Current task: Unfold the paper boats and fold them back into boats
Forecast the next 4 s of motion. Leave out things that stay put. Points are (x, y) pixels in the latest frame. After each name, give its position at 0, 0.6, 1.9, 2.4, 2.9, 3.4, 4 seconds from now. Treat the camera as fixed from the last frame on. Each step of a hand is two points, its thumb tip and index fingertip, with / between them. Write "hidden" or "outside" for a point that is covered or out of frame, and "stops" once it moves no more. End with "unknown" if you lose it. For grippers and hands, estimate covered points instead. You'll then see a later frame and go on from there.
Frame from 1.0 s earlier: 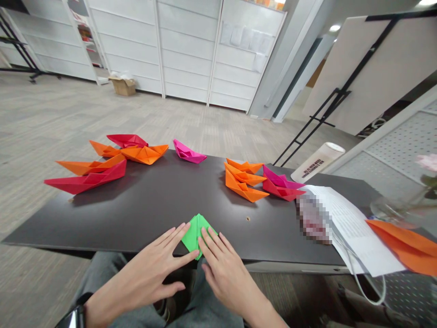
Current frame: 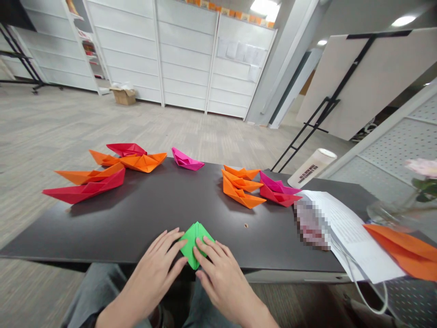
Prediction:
green paper boat: (197, 243) (198, 250) (197, 196) (198, 194) (198, 188) stops
left hand: (182, 261)/(191, 241) (188, 249)/(194, 236) (189, 186)/(189, 189) (188, 185)/(189, 189) (186, 180)/(183, 179) (187, 184)/(183, 182) (186, 184)/(183, 178)
right hand: (199, 273)/(189, 252) (209, 241)/(202, 229) (210, 187)/(206, 189) (211, 186)/(208, 187) (215, 183)/(213, 183) (216, 182)/(216, 180) (213, 185)/(216, 182)

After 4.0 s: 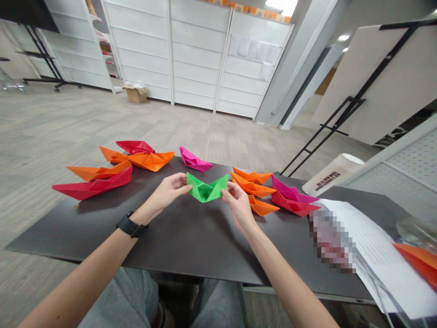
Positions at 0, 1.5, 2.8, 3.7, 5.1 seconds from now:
green paper boat: (206, 190) (208, 185) (203, 194) (204, 187) (297, 230)
left hand: (194, 187)/(191, 179) (193, 185)/(185, 183) (191, 190)/(189, 189) (195, 184)/(194, 189) (282, 231)/(278, 210)
right hand: (223, 189)/(226, 186) (222, 191)/(234, 172) (217, 198)/(219, 195) (218, 191)/(215, 191) (326, 251)/(327, 236)

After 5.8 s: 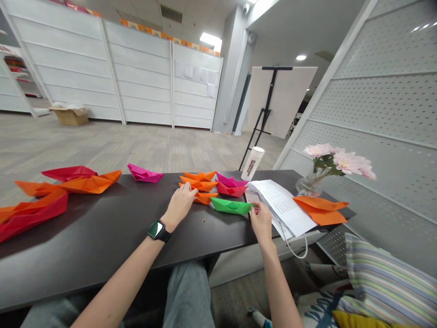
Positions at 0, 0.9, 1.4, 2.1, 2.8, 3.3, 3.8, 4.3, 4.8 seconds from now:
bright pink paper boat: (144, 174) (144, 174) (144, 174) (144, 174) (144, 178) (148, 179) (146, 182) (148, 185) (148, 186)
left hand: (195, 197)/(197, 194) (189, 197)/(190, 198) (191, 199)/(192, 196) (151, 188)/(152, 186) (145, 190)/(146, 184) (138, 188)/(146, 183) (139, 188)/(142, 179) (135, 179)/(132, 182) (128, 182)/(131, 179)
right hand: (253, 206)/(251, 203) (249, 203)/(249, 198) (250, 201)/(249, 195) (169, 189)/(164, 186) (155, 192)/(149, 190) (167, 188)/(158, 173) (146, 188)/(150, 187) (150, 186)/(160, 188) (154, 186)/(157, 176)

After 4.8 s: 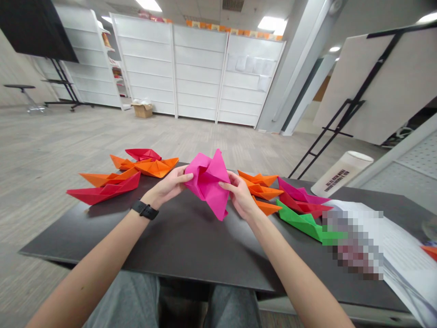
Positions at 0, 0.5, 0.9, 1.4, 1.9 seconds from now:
bright pink paper boat: (210, 181) (216, 167) (214, 166) (216, 166) (209, 169)
left hand: (194, 175)/(195, 171) (181, 167)/(181, 158) (199, 178)/(199, 170) (191, 179)/(189, 169) (166, 167)/(167, 157)
right hand: (219, 185)/(221, 172) (234, 173)/(235, 172) (230, 171)/(230, 173) (235, 170)/(237, 171) (242, 168)/(245, 166)

